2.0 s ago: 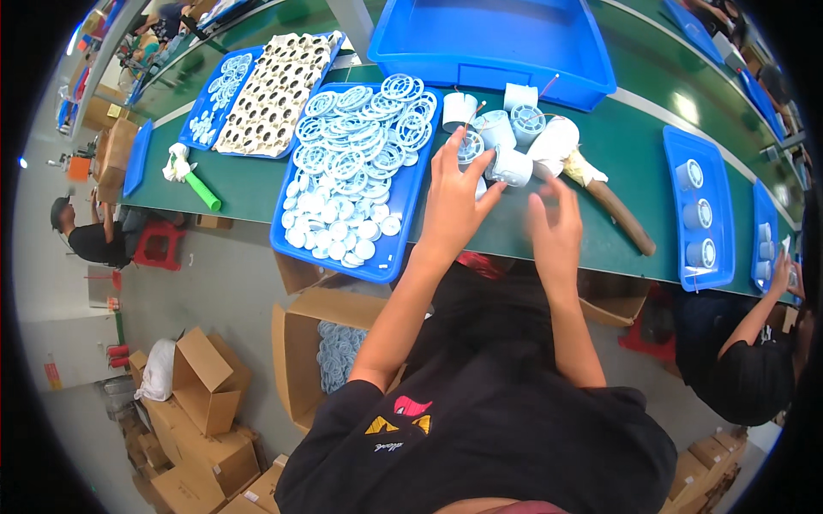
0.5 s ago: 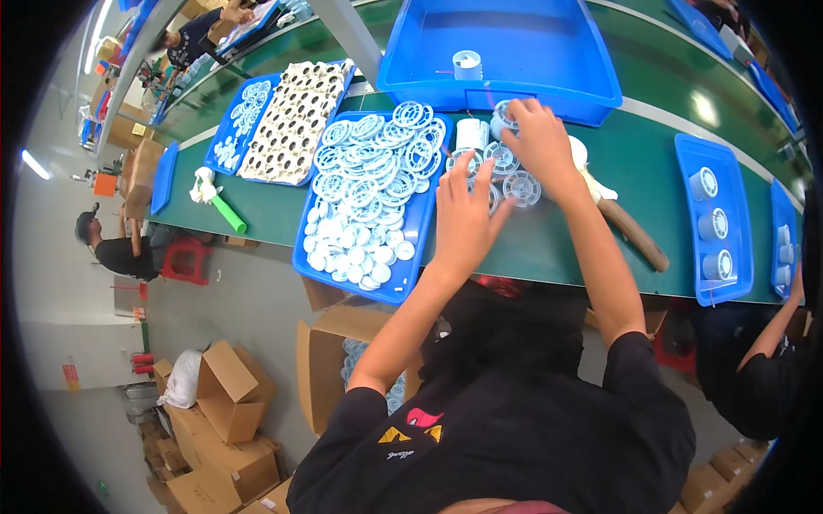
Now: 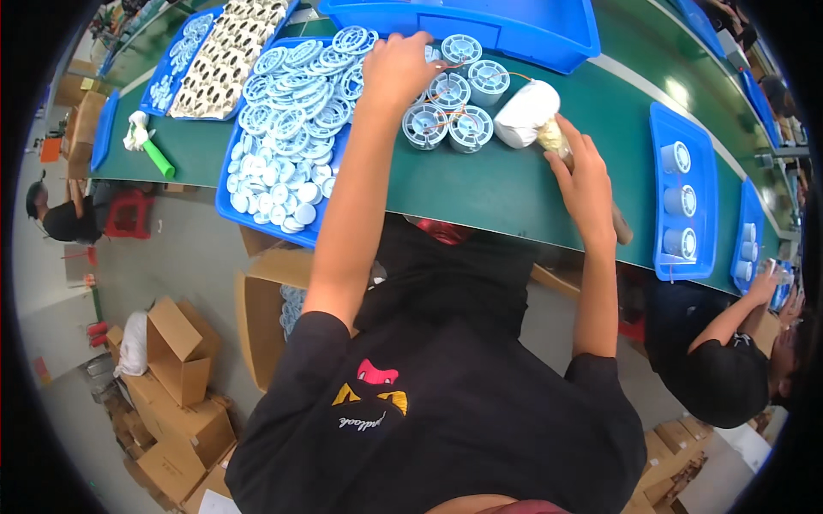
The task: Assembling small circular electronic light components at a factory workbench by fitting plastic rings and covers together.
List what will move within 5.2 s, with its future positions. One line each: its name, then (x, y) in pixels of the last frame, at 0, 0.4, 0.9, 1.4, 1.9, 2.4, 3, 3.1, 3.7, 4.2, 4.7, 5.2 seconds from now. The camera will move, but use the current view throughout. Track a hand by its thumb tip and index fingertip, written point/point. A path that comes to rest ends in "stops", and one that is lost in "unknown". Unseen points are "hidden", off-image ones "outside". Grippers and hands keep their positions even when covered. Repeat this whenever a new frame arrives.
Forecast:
mallet with white wrapped head and wooden handle: (556, 139) (610, 167) stops
light blue cylindrical housing with wire: (424, 126) (424, 126) (430, 157) (422, 187) (412, 182) (428, 191) (444, 195) (447, 195) (447, 199) (446, 208) (453, 203) (453, 190)
light blue cylindrical housing with wire: (427, 58) (423, 74) (419, 65) stops
small white plastic disc: hidden hidden hidden hidden hidden hidden (490, 197) (477, 191) (470, 192) (472, 190) (475, 188) (474, 182)
light blue spoked plastic ring: hidden hidden hidden hidden hidden hidden hidden hidden hidden hidden (342, 116) (463, 184)
left hand: (443, 66)/(424, 39) (438, 82)/(419, 61) (456, 171)/(423, 118) (456, 182)/(425, 132) (460, 201)/(437, 141) (470, 211)/(440, 158) (465, 222)/(464, 171) (466, 220)/(466, 168) (478, 214)/(451, 168) (482, 212)/(453, 179) (486, 212)/(454, 174) (478, 210)/(451, 173)
right hand: (549, 157)/(560, 120) (532, 170)/(560, 140) (495, 145)/(508, 111) (456, 172)/(449, 159) (474, 157)/(468, 135) (329, 194)/(325, 184) (498, 198)/(484, 184) (486, 191)/(472, 178) (464, 173)/(459, 146) (352, 132)/(346, 121) (355, 132)/(349, 114) (457, 200)/(463, 162)

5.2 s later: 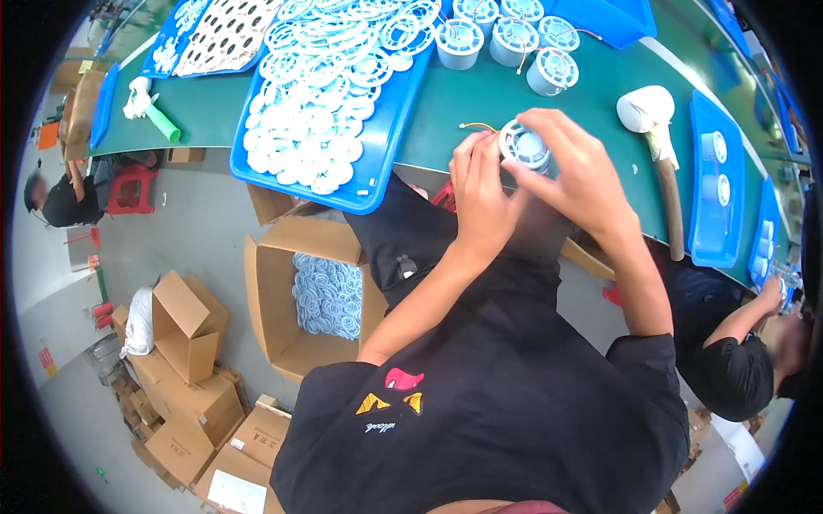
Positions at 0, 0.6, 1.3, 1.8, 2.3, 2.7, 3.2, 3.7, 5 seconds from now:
light blue cylindrical housing with wire: (525, 148) (528, 159) (567, 145) (587, 151) (584, 150) (588, 156) stops
small white plastic disc: (527, 144) (529, 156) (570, 143) (588, 149) (587, 147) (589, 154) stops
light blue spoked plastic ring: (525, 144) (528, 156) (568, 143) (587, 149) (586, 146) (589, 154) stops
left hand: (529, 175)/(505, 132) (522, 176)/(508, 130) (558, 168)/(551, 121) (596, 177)/(574, 122) (596, 177)/(571, 123) (595, 177)/(574, 126) (599, 183)/(580, 131) (589, 183)/(590, 129) (597, 184)/(582, 131)
right hand: (517, 160)/(526, 119) (515, 179)/(532, 134) (552, 156)/(577, 121) (571, 162)/(597, 128) (568, 156)/(596, 127) (573, 164)/(601, 135) (639, 145)/(658, 133) (598, 168)/(628, 126) (580, 173)/(599, 136)

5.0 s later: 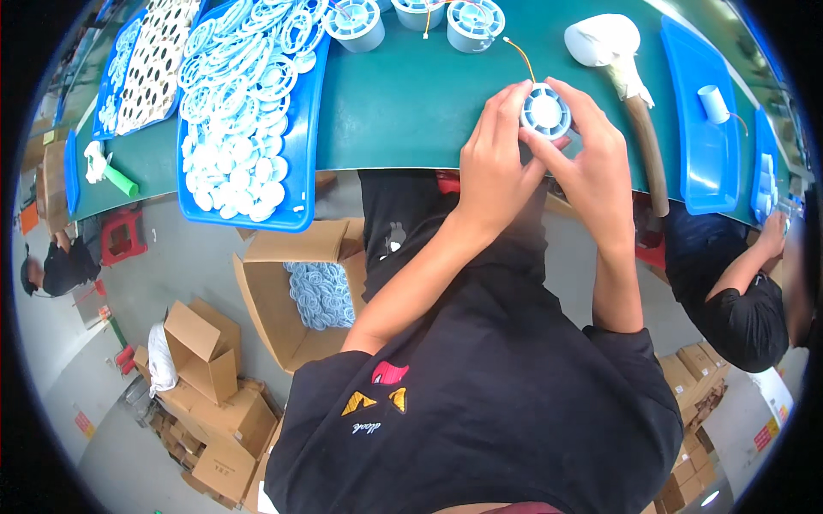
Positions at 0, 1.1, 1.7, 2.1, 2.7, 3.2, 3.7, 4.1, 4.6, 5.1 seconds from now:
mallet with white wrapped head and wooden handle: (629, 81) (654, 172) (643, 153) (630, 143) (665, 136) (675, 86) (580, 147) (593, 110) (603, 115) (603, 115)
light blue cylindrical housing with wire: (544, 113) (545, 106) (553, 101) (559, 97) (573, 93) (572, 95) (598, 77) (618, 64) stops
light blue cylindrical housing with wire: (475, 24) (475, 24) (475, 24) (475, 24) (475, 24) (475, 24) (475, 24) (477, 50) (420, 119) (398, 96)
small white plastic disc: (545, 111) (550, 104) (557, 99) (565, 95) (581, 91) (578, 93) (604, 75) (625, 62) stops
light blue spoked plastic ring: (545, 111) (550, 104) (557, 99) (565, 95) (581, 91) (578, 93) (604, 75) (625, 62) stops
left hand: (558, 141)/(525, 83) (553, 144)/(528, 68) (565, 130)/(534, 54) (572, 120)/(527, 47) (577, 121)/(547, 48) (575, 113)/(541, 44) (483, 61)/(437, 30) (499, 70)/(449, 18) (446, 119)/(400, 91) (437, 91)/(381, 61)
right hand: (533, 132)/(549, 85) (674, 156)/(640, 166) (653, 139)/(629, 149) (633, 128)/(618, 137) (675, 106)/(646, 109) (678, 60)/(655, 75) (564, 156)/(573, 115) (577, 116)/(592, 77) (433, 118)/(418, 97) (446, 56)/(443, 64)

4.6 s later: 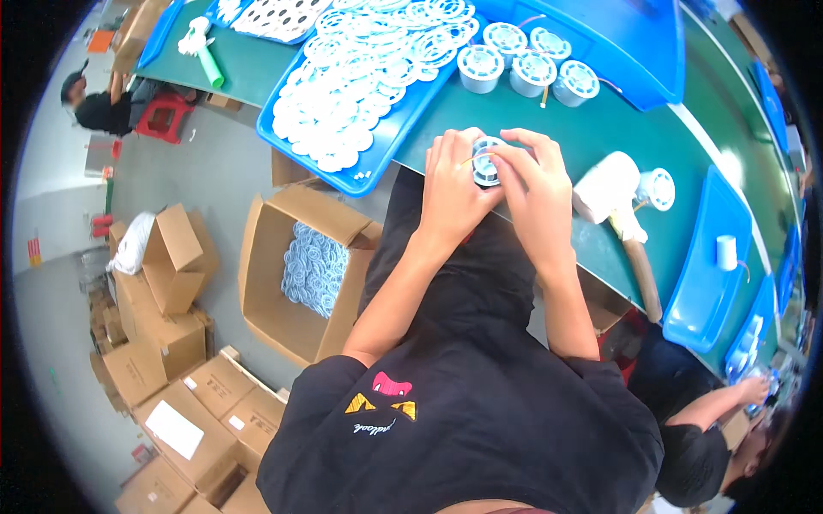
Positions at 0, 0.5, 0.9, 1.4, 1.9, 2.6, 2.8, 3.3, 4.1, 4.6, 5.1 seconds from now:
light blue cylindrical housing with wire: (489, 163) (476, 137) (477, 140) (478, 150) (484, 163) (488, 162) (479, 160) (481, 163) (487, 166) stops
light blue spoked plastic ring: hidden hidden hidden hidden hidden hidden (528, 60) (541, 153) (502, 164) stops
left hand: (504, 174)/(483, 135) (509, 149)/(482, 105) (506, 159)/(498, 110) (518, 182)/(496, 117) (501, 187)/(506, 136) (508, 184)/(498, 126) (502, 183)/(491, 132) (495, 192)/(491, 139) (499, 188)/(492, 144) (495, 186)/(490, 141) (520, 188)/(487, 132)
right hand: (498, 167)/(496, 147) (529, 127)/(523, 132) (534, 129)/(548, 114) (370, 148)/(361, 130) (491, 173)/(500, 159) (426, 73)/(423, 59) (543, 65)/(545, 48) (535, 170)/(541, 139) (494, 187)/(513, 144) (488, 186)/(504, 140) (487, 183)/(502, 142)

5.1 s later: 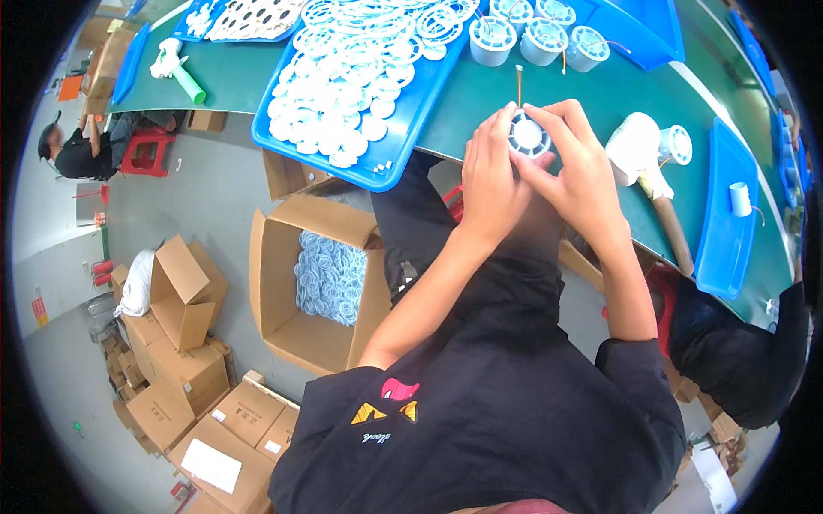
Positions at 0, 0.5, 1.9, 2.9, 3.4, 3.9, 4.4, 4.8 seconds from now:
mallet with white wrapped head and wooden handle: (655, 182) (643, 177) (627, 183) (623, 138) (622, 111) (621, 145) (634, 146) (633, 143)
light blue cylindrical housing with wire: (529, 136) (525, 137) (527, 133) (528, 125) (534, 123) (603, 129) (661, 140) (661, 140)
light blue cylindrical housing with wire: (491, 40) (491, 40) (491, 40) (491, 40) (491, 40) (491, 40) (491, 40) (501, 75)
small white plastic disc: (529, 134) (529, 134) (533, 131) (532, 123) (538, 121) (590, 126) (637, 134) (667, 141)
light blue spoked plastic ring: (529, 134) (529, 134) (533, 131) (532, 123) (538, 121) (590, 126) (637, 134) (667, 141)
left hand: (549, 159)/(509, 105) (538, 165)/(524, 107) (541, 162)/(514, 85) (547, 156)/(506, 79) (541, 146)/(504, 79) (566, 155)/(557, 112) (528, 69)/(461, 31) (524, 91)/(482, 55)
right hand: (519, 158)/(528, 113) (622, 184)/(649, 133) (592, 177)/(606, 149) (597, 121)/(599, 116) (578, 100)/(581, 91) (581, 144)/(585, 119) (615, 149)/(634, 135) (595, 163)/(603, 147)

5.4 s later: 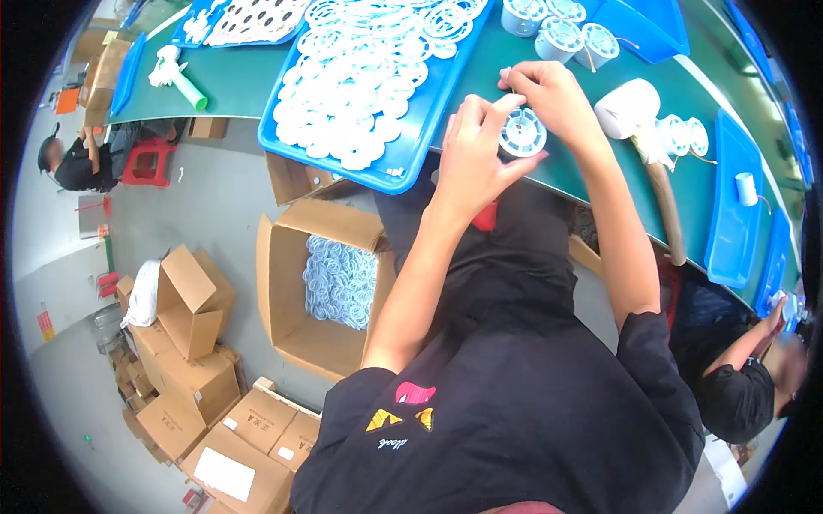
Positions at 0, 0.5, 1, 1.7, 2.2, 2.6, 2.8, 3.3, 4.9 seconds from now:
small white plastic disc: hidden hidden (523, 95) (531, 130) (529, 129) (528, 131) (525, 130) (523, 131) (528, 137)
light blue spoked plastic ring: hidden hidden hidden hidden (455, 16) (455, 17) (496, 20) (546, 96) (530, 136)
left hand: (538, 156)/(514, 94) (543, 164)/(515, 103) (541, 156)/(512, 108) (548, 155)/(518, 109) (547, 156)/(516, 110) (548, 162)/(520, 105) (525, 142)/(518, 107) (516, 139)/(518, 107) (538, 163)/(511, 120)
right hand: (501, 74)/(507, 85) (407, 129)/(399, 127) (533, 97)/(532, 91) (487, 43)/(469, 20) (480, 32)/(458, 13) (470, 35)/(456, 20) (506, 13)/outside (547, 117)/(544, 87) (514, 161)/(538, 114)

